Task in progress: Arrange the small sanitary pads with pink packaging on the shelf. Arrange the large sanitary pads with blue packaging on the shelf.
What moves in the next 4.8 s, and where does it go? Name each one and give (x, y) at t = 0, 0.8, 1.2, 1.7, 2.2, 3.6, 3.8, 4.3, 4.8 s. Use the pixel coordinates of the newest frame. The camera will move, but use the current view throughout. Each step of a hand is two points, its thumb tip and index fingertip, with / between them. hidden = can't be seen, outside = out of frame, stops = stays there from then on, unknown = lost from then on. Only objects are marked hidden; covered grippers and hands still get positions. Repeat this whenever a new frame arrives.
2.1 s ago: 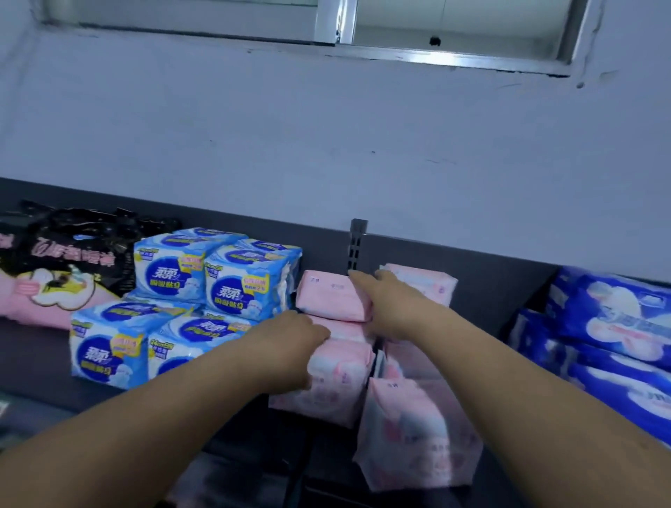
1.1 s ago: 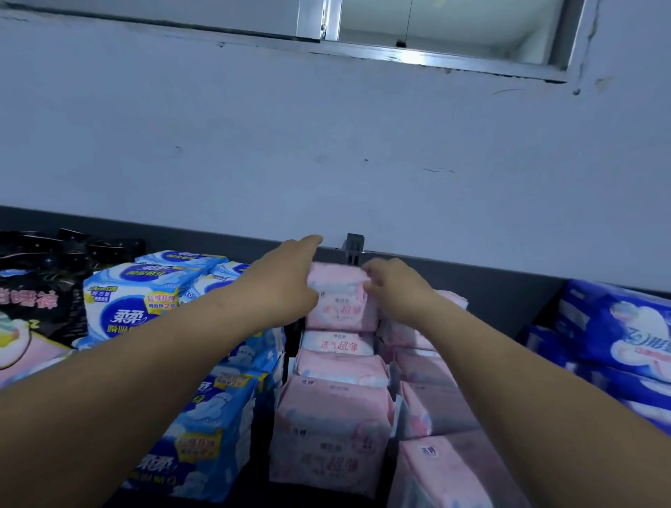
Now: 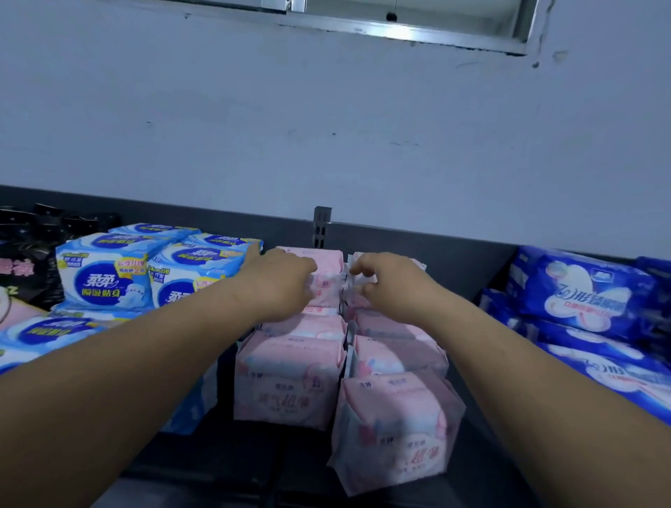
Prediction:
small pink sanitary pad pack: (319, 275) (294, 266) stops
small pink sanitary pad pack: (395, 430) (368, 420) (339, 319) (334, 293) stops
large blue sanitary pad pack: (613, 385) (613, 385) (613, 385) (613, 385) (613, 385) (604, 438) (583, 431) (666, 452) (669, 446)
left hand: (308, 281)/(308, 275) (371, 443)/(380, 350) (330, 327)/(337, 248) (314, 371)/(302, 307) (310, 391)/(306, 327) (620, 449)/(529, 331) (662, 465)/(548, 334) outside/(594, 339) (526, 318)/(493, 290)
right hand: (360, 279)/(351, 267) (399, 324)/(399, 306) (340, 322)/(345, 278) (351, 290)/(352, 260) (405, 316)/(404, 335) (645, 378)/(665, 322) (646, 442)/(625, 359) outside/(659, 342) (617, 284)/(606, 271)

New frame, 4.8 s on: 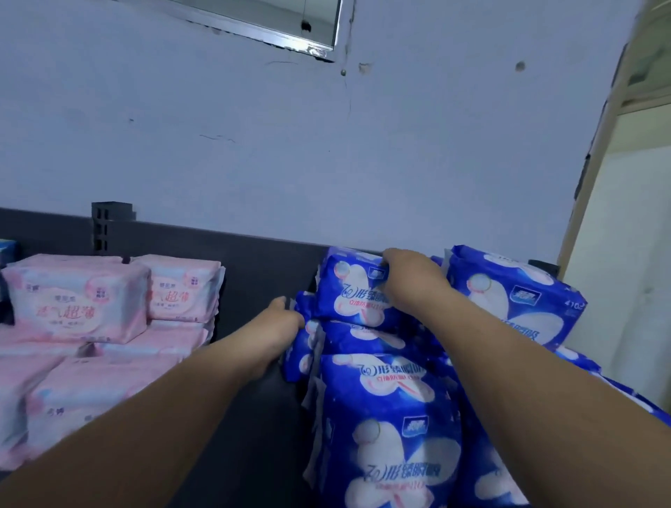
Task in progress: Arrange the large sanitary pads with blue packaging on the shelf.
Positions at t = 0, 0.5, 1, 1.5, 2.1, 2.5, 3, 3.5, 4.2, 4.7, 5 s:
large blue sanitary pad pack: (362, 288) (376, 287) (361, 275) (382, 277) (385, 284) stops
large blue sanitary pad pack: (514, 299) (514, 299) (514, 299) (514, 299) (482, 305) (467, 303) (540, 254) (562, 293) (533, 294) (522, 296) (519, 295)
large blue sanitary pad pack: hidden hidden hidden hidden hidden hidden (511, 308) (502, 302) (489, 284) (490, 291) (490, 293)
left hand: (302, 318)/(288, 291) (355, 308)/(338, 230) (350, 284)/(309, 267) (349, 273)/(317, 285) (372, 281)/(346, 315) (396, 304)/(381, 339) (477, 272)/(427, 222) (500, 338)/(513, 265) (508, 262)/(507, 227) (492, 304)/(480, 256) (498, 326)/(493, 246)
right hand: (386, 281)/(383, 269) (380, 232)/(375, 243) (395, 236)/(395, 219) (391, 277)/(393, 256) (490, 300)/(510, 243) (520, 304)/(529, 286) (616, 240)/(625, 243) (628, 274)/(635, 275) (589, 274)/(598, 274) (573, 275)/(582, 275) (573, 274)/(583, 277)

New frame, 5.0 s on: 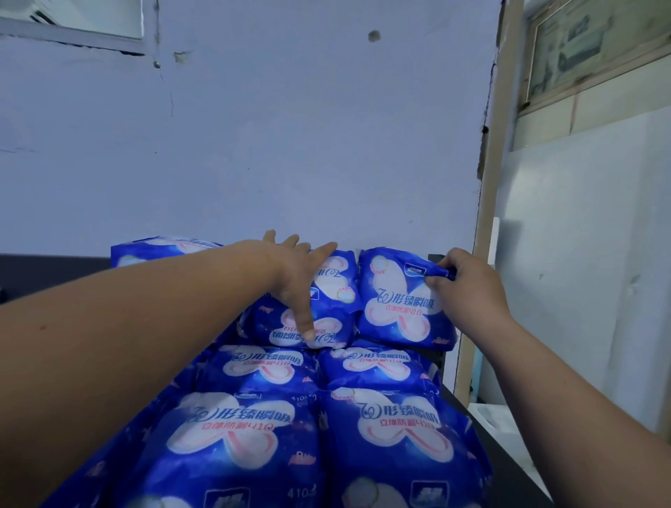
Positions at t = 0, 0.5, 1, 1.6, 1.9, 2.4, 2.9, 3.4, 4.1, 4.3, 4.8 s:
large blue sanitary pad pack: (157, 251) (157, 251) (157, 251) (157, 251) (157, 251) (157, 251) (152, 293) (164, 292) (138, 292) stops
large blue sanitary pad pack: (406, 299) (390, 284) (286, 297) (273, 294) stops
large blue sanitary pad pack: (309, 300) (305, 183) (230, 149) (399, 172) (456, 234) (405, 302) (363, 290) (360, 293) (363, 296) (356, 293) (359, 304)
left hand: (314, 341)/(335, 241) (322, 179)/(268, 131) (239, 115)/(240, 144) (345, 96)/(369, 197) (340, 246)/(332, 202) (273, 285)/(275, 218) (152, 300)/(125, 267) (174, 304)/(143, 278) (285, 297)/(253, 222) (270, 305)/(235, 230) (275, 331)/(236, 257)
right hand: (425, 267)/(439, 269) (418, 253)/(431, 255) (312, 278)/(309, 262) (396, 190)/(459, 133) (475, 241)/(508, 215) (424, 300)/(443, 267) (385, 288)/(398, 256) (377, 297)/(388, 265) (377, 306)/(385, 308) (369, 302)/(378, 306) (388, 315)/(409, 312)

